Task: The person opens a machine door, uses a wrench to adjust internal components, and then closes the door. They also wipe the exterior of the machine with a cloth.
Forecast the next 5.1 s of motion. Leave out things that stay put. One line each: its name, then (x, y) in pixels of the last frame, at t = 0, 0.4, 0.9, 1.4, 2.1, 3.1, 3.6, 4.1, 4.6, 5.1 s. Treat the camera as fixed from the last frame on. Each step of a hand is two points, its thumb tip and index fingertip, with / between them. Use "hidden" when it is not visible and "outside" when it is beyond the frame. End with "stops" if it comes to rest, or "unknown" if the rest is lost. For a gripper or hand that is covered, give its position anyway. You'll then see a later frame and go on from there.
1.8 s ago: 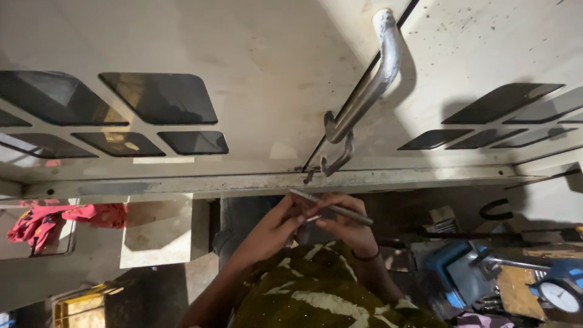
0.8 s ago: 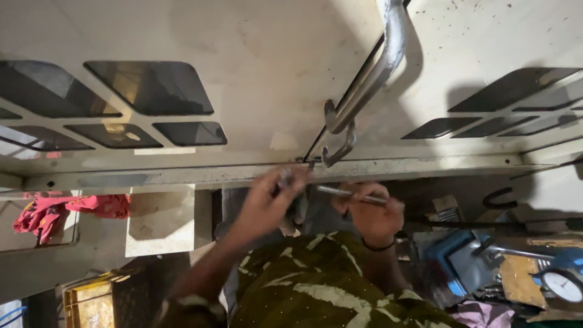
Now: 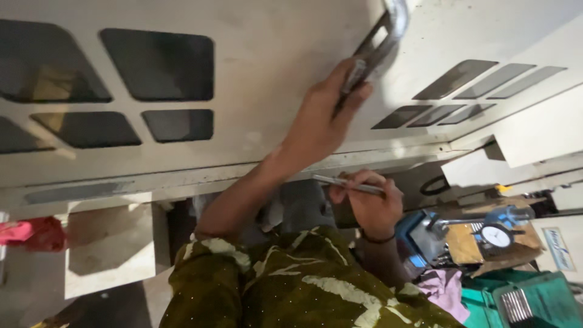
cream sliding machine door with long handle: (187, 82) (98, 86) (14, 148) outside outside outside outside outside outside outside
steel rod: (351, 185) (335, 191) (235, 174) (133, 67) hidden (119, 22) outside outside outside outside
steel rod: (351, 82) (199, 80) outside outside outside outside outside outside outside outside
left hand: (367, 88)/(362, 60) (224, 88)/(223, 49) outside unknown
right hand: (394, 179)/(351, 186) (353, 184)/(319, 193) (238, 171)/(223, 179) (142, 48)/(134, 49) (107, 10)/(105, 15) outside/(120, 5) outside outside outside (92, 7)/outside

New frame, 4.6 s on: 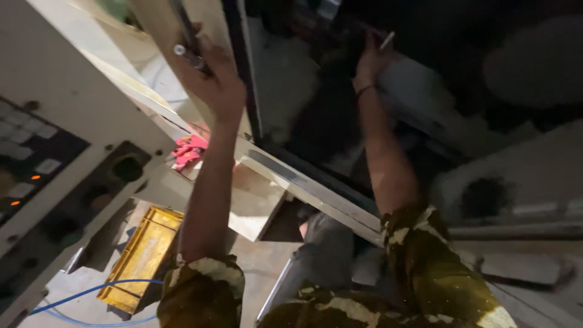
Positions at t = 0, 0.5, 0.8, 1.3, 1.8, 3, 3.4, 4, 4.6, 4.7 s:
cream sliding machine door with long handle: (155, 64) (154, 53) (148, 41) (150, 44) (151, 38) (162, 52) (200, 53) (354, 132) (477, 196) (504, 205)
cream sliding machine door with short handle: (542, 269) (542, 269) (542, 269) (542, 269) (542, 269) (542, 269) (542, 269) outside outside outside
steel rod: (190, 57) (183, 49) (181, 51) (180, 58) (185, 56) (190, 39) (230, 56) (435, 192) (582, 290) outside
machined steel rod: (386, 42) (376, 38) (374, 36) (374, 36) (373, 38) (389, 52) (578, 290) (556, 327) outside outside
left hand: (204, 41)/(196, 28) (200, 34)/(192, 21) (195, 35)/(193, 25) (193, 39)/(189, 28) (196, 37)/(192, 28) (203, 32)/(197, 19) (244, 47)/(247, 35) (467, 198)/(460, 167) outside outside
right hand: (375, 27)/(375, 28) (367, 44)/(376, 30) (368, 40)/(371, 37) (368, 40)/(370, 41) (366, 42)/(368, 49) (376, 52)/(375, 44) (549, 250)/(538, 228) (552, 313)/(506, 311) outside outside

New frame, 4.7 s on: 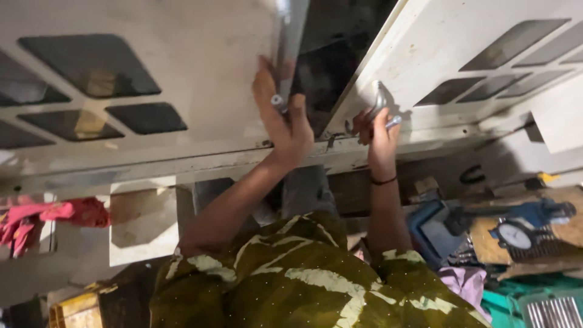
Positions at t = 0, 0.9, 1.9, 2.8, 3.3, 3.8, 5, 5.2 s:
cream sliding machine door with long handle: (141, 82) (203, 116) stops
cream sliding machine door with short handle: (483, 55) (541, 72) (538, 74) (549, 76) (556, 68) (557, 66) (546, 68) (546, 65)
steel rod: (280, 104) (395, 75) (339, 17) outside (361, 8) (362, 8) (374, 1) (372, 0)
machined steel rod: (390, 123) (507, 112) (510, 120) (510, 133) (511, 127) (511, 126) (507, 125) (509, 122)
machined steel rod: hidden hidden hidden outside (364, 46) (342, 40) (363, 17) (362, 18)
left hand: (298, 92)/(264, 60) (396, 59)/(400, 46) (352, 17)/(353, 29) outside (348, 0)/(361, 10) outside/(363, 15) (363, 9)/outside (360, 18)/(357, 1)
right hand: (387, 108)/(364, 120) (523, 97)/(519, 96) (523, 109)/(508, 114) (526, 116)/(509, 125) (526, 111)/(506, 124) (525, 109)/(505, 120) stops

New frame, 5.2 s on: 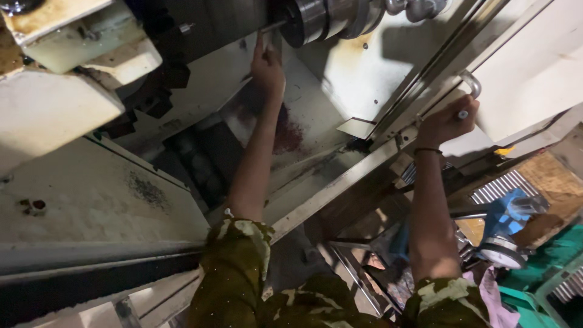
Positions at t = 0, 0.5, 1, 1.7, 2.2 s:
cream sliding machine door with short handle: (478, 59) (476, 56) (472, 51) (468, 49) (465, 47)
left hand: (269, 48)/(258, 32) (273, 49)/(258, 32) (272, 59)/(256, 39) (275, 59)/(256, 39) (278, 52)/(256, 32)

